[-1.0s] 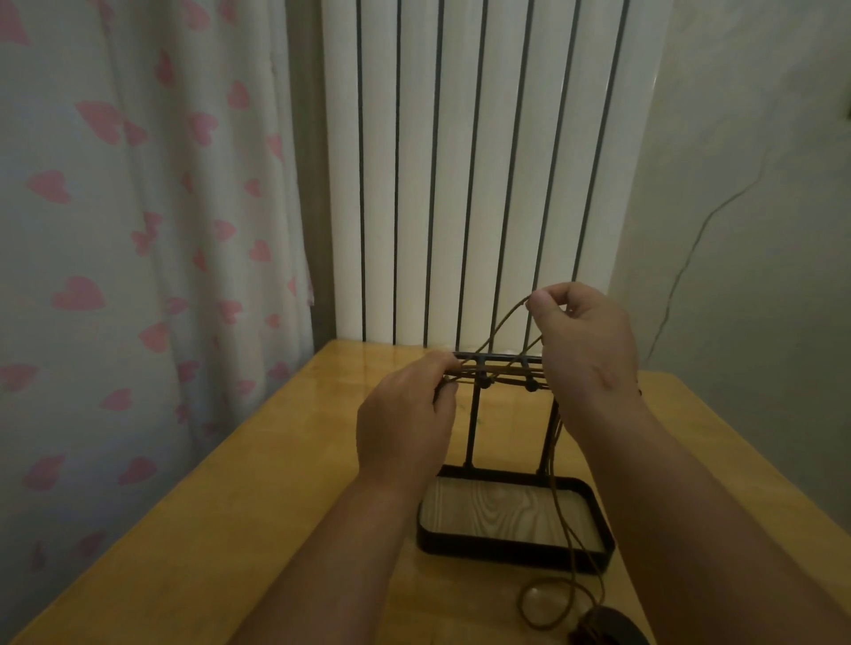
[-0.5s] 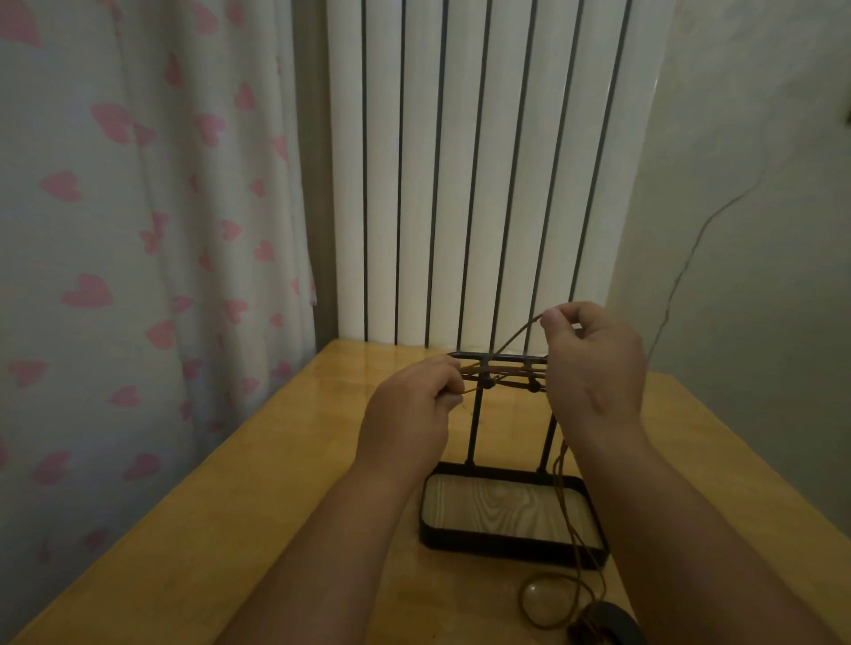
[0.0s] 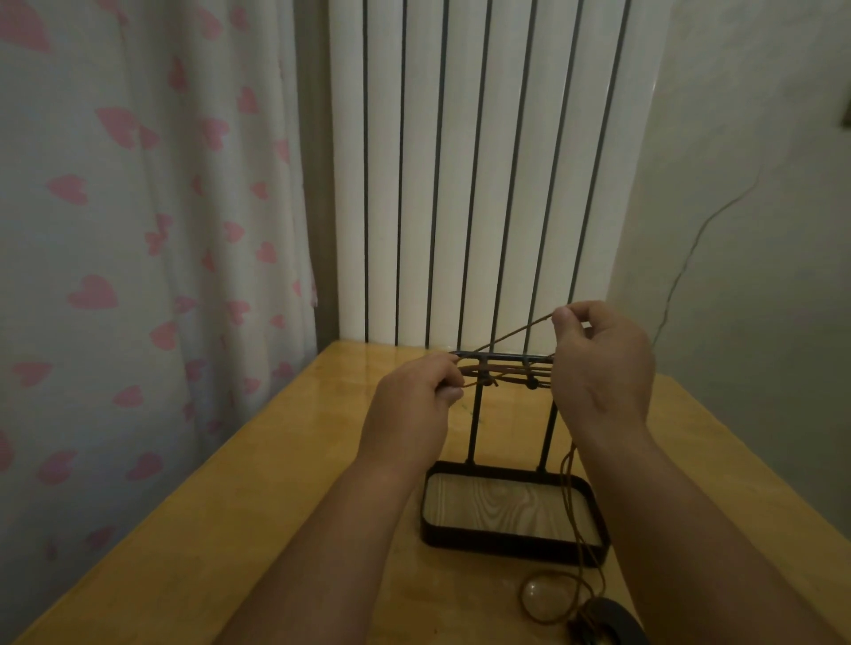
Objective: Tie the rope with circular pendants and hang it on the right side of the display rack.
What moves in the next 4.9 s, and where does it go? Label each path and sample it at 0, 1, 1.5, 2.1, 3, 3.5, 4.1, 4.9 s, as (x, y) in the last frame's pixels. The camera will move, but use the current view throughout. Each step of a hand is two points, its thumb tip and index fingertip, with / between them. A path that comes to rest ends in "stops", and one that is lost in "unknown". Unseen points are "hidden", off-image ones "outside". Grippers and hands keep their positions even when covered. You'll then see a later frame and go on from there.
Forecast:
brown cord necklace with circular pendants: (605, 621) (616, 624) (617, 627) (605, 625) (552, 601) (490, 573) (440, 520) (390, 410)
left hand: (454, 381)/(467, 380) (454, 363)/(465, 357) (452, 365)/(465, 354) (452, 363)/(457, 348) (507, 488)/(503, 437) (487, 475)/(503, 489) (447, 463)/(454, 465) (381, 345)/(383, 346)
right hand: (569, 303)/(552, 308) (562, 328)/(588, 351) (634, 321)/(614, 362) (637, 403)/(614, 406) (522, 432)/(512, 430) (564, 388)/(542, 415) (542, 409)/(526, 411) (460, 527)/(455, 522)

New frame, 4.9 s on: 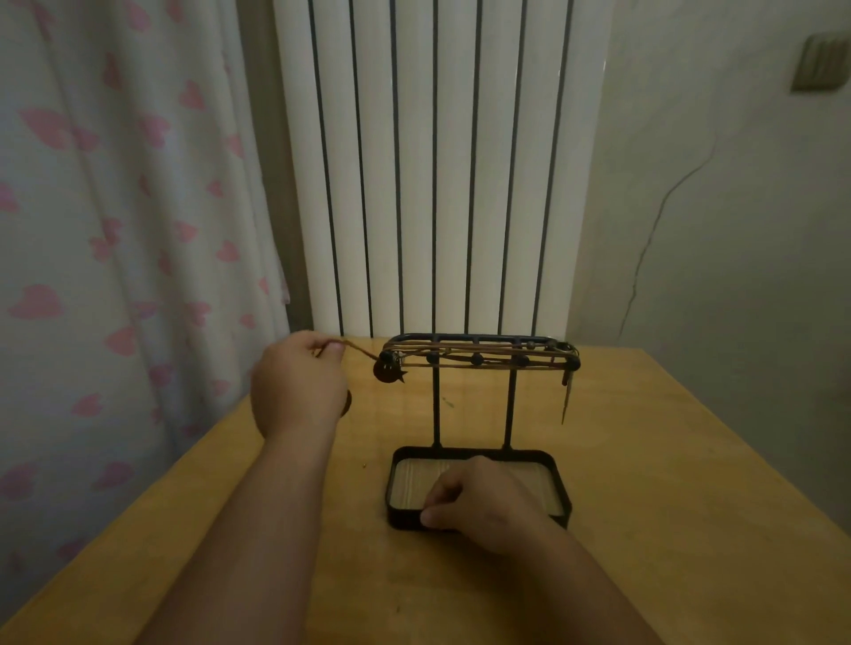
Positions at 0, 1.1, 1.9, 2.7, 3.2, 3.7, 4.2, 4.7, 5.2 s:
brown cord necklace with circular pendants: (346, 399) (462, 315) (459, 320) (472, 381) (459, 394) (461, 401) stops
left hand: (331, 335)/(335, 336) (421, 316)/(447, 309) (434, 318)/(444, 313) (434, 338)/(453, 331) (431, 348)/(449, 336) (434, 347)/(448, 341) (420, 352)/(434, 321) (422, 372)/(423, 343) (409, 386)/(406, 360)
right hand: (421, 508)/(417, 504) (477, 332)/(492, 298) (447, 321)/(439, 301) (457, 389)/(465, 376) (444, 404)/(446, 386) (434, 418)/(440, 394) (440, 449)/(445, 423) (449, 455)/(453, 431) (457, 453)/(462, 434)

